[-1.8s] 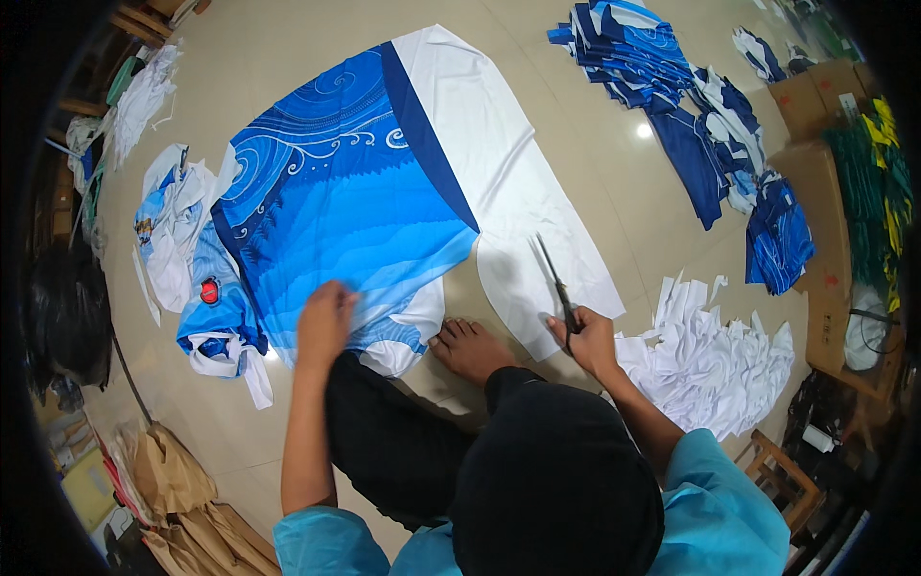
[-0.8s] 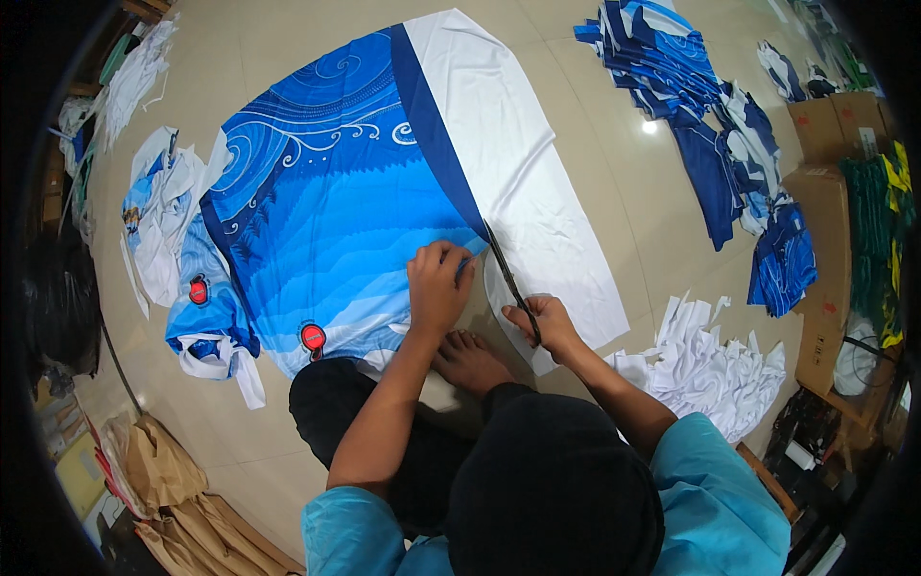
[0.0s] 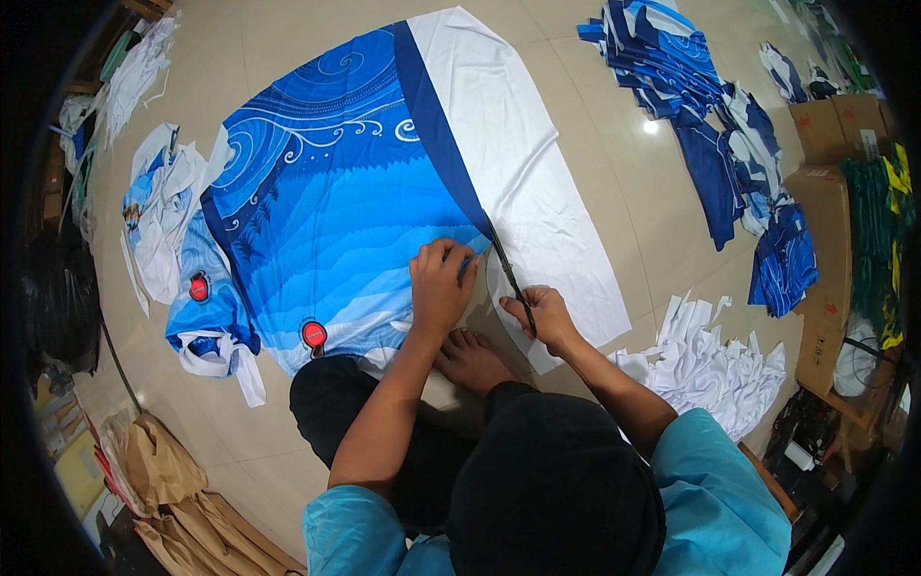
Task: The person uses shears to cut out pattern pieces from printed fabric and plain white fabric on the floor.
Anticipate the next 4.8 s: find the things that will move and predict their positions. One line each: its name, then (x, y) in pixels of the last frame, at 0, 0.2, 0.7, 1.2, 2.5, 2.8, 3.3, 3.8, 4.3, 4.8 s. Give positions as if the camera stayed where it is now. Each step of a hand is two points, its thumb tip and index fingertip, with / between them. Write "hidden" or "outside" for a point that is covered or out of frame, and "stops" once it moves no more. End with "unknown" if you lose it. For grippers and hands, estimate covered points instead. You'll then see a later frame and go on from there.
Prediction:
black shears: (512, 281) (513, 282) (513, 283) (509, 266) (501, 245) (500, 245) (501, 245) (496, 233) (495, 233) (491, 219)
right hand: (500, 301)/(518, 320) (501, 301)/(518, 321) (502, 305)/(516, 321) (497, 287)/(517, 307) (491, 270)/(510, 289) (491, 270)/(509, 287) (492, 272)/(509, 288) (485, 254)/(505, 271) (482, 253)/(505, 273) (477, 239)/(501, 259)

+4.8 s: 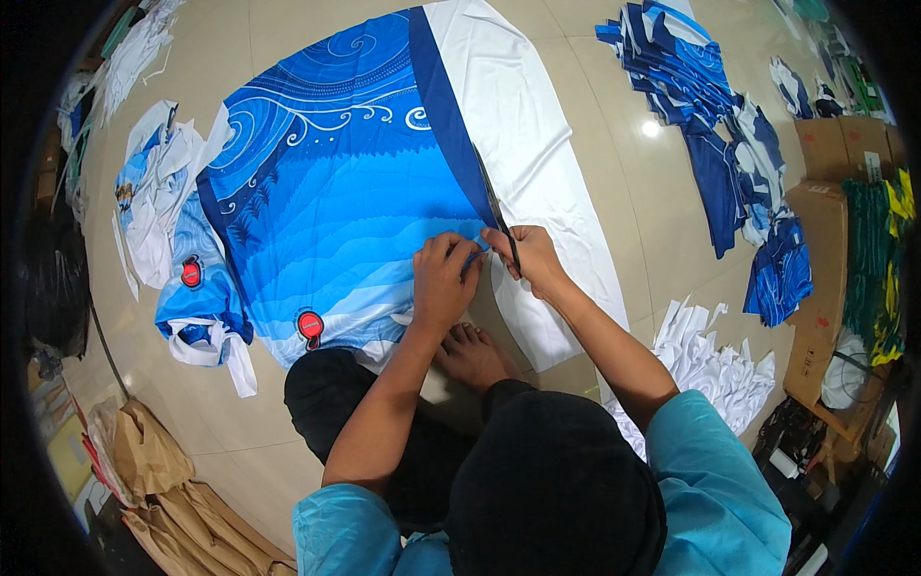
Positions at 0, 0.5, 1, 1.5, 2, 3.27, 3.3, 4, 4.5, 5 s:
black shears: (498, 215) (497, 212) (494, 200) (494, 198) (494, 198) (487, 179) (486, 175) (483, 166) (481, 158) (478, 151)
right hand: (483, 234)/(506, 255) (481, 233)/(508, 254) (477, 216)/(498, 237) (477, 215)/(498, 235) (478, 216)/(496, 235) (471, 194)/(493, 215) (470, 192)/(492, 214) (466, 183)/(488, 206) (463, 173)/(485, 196) (460, 167)/(482, 188)

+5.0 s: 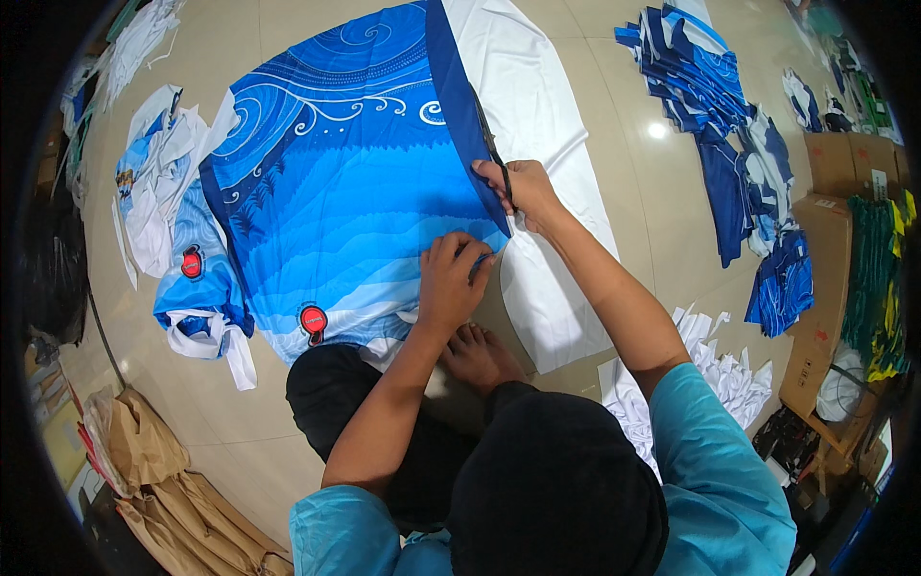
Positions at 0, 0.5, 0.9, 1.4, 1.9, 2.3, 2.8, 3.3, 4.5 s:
black shears: (492, 148) (490, 140) (487, 133) (484, 122) (484, 118) (482, 113) (479, 108) (477, 100) (474, 91)
right hand: (473, 164)/(493, 186) (471, 154)/(492, 177) (467, 148)/(489, 169) (467, 139)/(487, 162) (465, 136)/(487, 157) (462, 129)/(484, 150) (459, 123)/(481, 142) (459, 117)/(480, 136) (454, 105)/(474, 123)

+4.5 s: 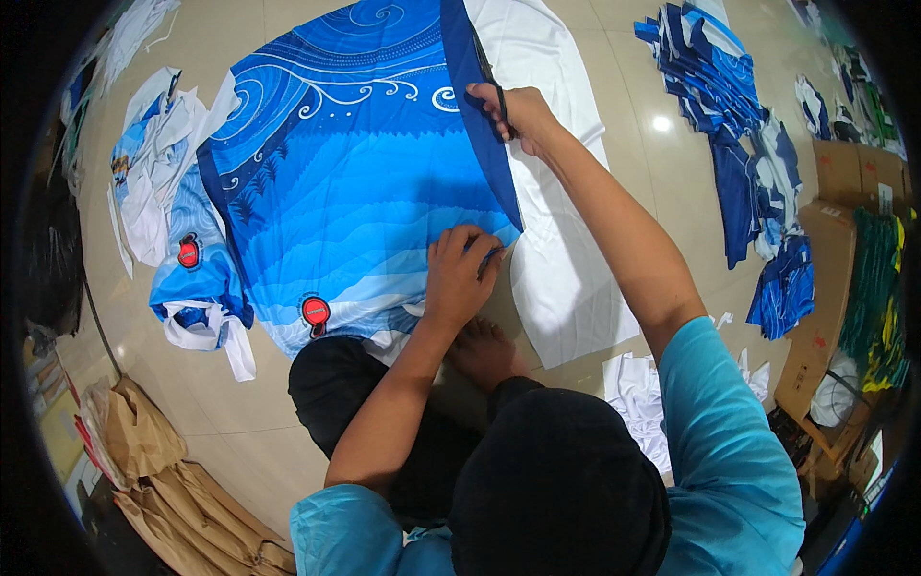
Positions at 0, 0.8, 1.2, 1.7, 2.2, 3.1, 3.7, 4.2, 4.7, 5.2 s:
black shears: (489, 78) (486, 70) (486, 70) (484, 60) (484, 52) (482, 43) (479, 38) (479, 36) stops
left hand: (496, 257)/(494, 248) (497, 257)/(496, 247) (496, 257)/(495, 248) (497, 257)/(495, 249) (498, 258)/(495, 247) (546, 269)/(546, 217) unknown
right hand: (467, 92)/(487, 111) (464, 83)/(484, 101) (462, 81)/(484, 98) (461, 71)/(481, 87) (460, 65)/(480, 82) (458, 54)/(479, 72) (454, 49)/(477, 65) (451, 43)/(474, 59) (448, 41)/(470, 54) (447, 33)/(470, 48)

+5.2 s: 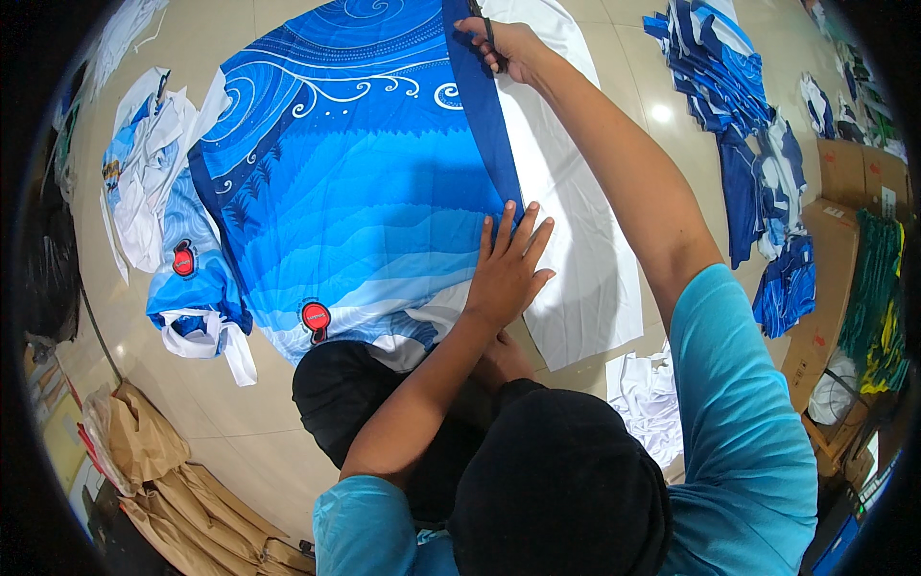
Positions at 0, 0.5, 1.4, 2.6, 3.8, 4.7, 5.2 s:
black shears: (482, 22) (480, 22) (490, 24) (492, 22) (528, 21) (682, 385) (632, 360)
blue printed fabric panel: (355, 171) (355, 171) (355, 171) (355, 171) (355, 171) (370, 172) (331, 167)
white fabric offcut: (557, 176) (557, 176) (557, 176) (557, 176) (588, 196) (635, 371) (624, 361)
right hand: (449, 25)/(473, 40) (452, 25)/(474, 38) (458, 22)/(473, 33) (459, 19)/(476, 29) (511, 38)/(539, 51) (666, 379)/(670, 390) (614, 366)/(617, 379)

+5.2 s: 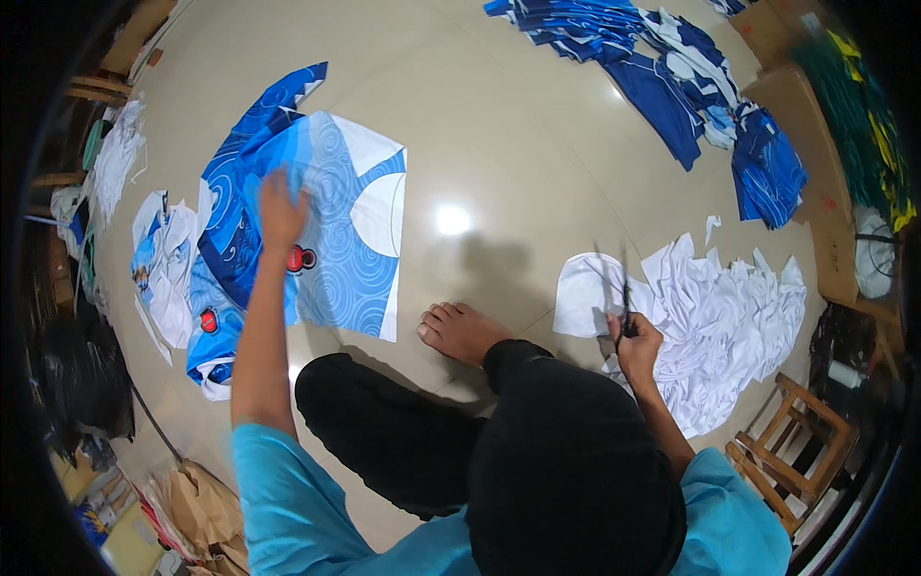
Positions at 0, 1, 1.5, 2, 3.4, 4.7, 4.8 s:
black shears: (626, 304) (527, 223) (567, 201) outside (528, 170) (579, 285) (574, 281)
blue printed fabric panel: (305, 223) (361, 180) (380, 193) (280, 105) (319, 236) (345, 234) (345, 234)
left hand: (303, 188)/(281, 162) (310, 185)/(270, 187) (250, 280)/(256, 273) (103, 236)/(109, 227) (262, 390)/(254, 396) (505, 260)/(505, 241) (506, 261)/(506, 241)
right hand: (609, 315)/(619, 329) (518, 254)/(543, 244) (537, 240)/(545, 238) outside (533, 204)/(535, 202) (524, 310)/(532, 319) (533, 308)/(541, 319)

